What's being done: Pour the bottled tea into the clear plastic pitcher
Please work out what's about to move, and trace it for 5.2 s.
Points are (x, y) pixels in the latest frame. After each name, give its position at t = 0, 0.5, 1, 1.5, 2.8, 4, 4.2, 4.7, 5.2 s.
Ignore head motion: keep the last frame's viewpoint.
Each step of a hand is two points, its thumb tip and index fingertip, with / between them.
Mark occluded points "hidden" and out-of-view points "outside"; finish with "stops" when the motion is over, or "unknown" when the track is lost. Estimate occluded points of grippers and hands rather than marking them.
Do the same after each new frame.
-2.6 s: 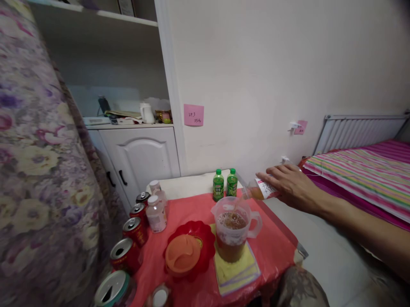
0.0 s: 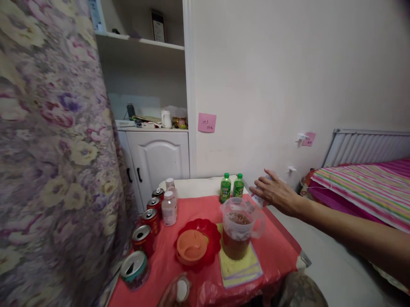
clear plastic tea bottle with white and pink label: (261, 196) (261, 196) (264, 198) outside outside outside stops
white bottle cap: hidden hidden (186, 285) (195, 300) outside outside outside outside outside
right hand: (264, 193)/(252, 190) (266, 193)/(251, 190) (271, 202)/(260, 188) outside/(227, 283) outside/(214, 291) outside/(209, 300) outside/(211, 301) outside/(212, 296) outside/(213, 301)

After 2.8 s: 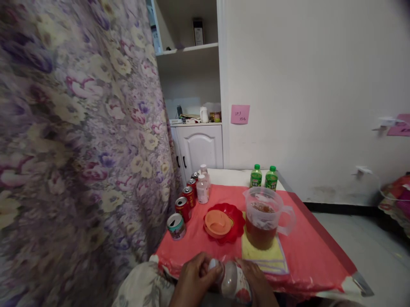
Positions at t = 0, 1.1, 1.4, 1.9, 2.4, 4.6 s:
left hand: (219, 266)/(213, 273) (217, 273)/(222, 261) (216, 274)/(217, 252) (217, 270)/(219, 253) (222, 273)/(222, 265) (219, 274)/(217, 258)
right hand: (235, 306)/(232, 260) (227, 304)/(227, 265) outside/(228, 266) outside/(229, 263) outside/(230, 267) unknown

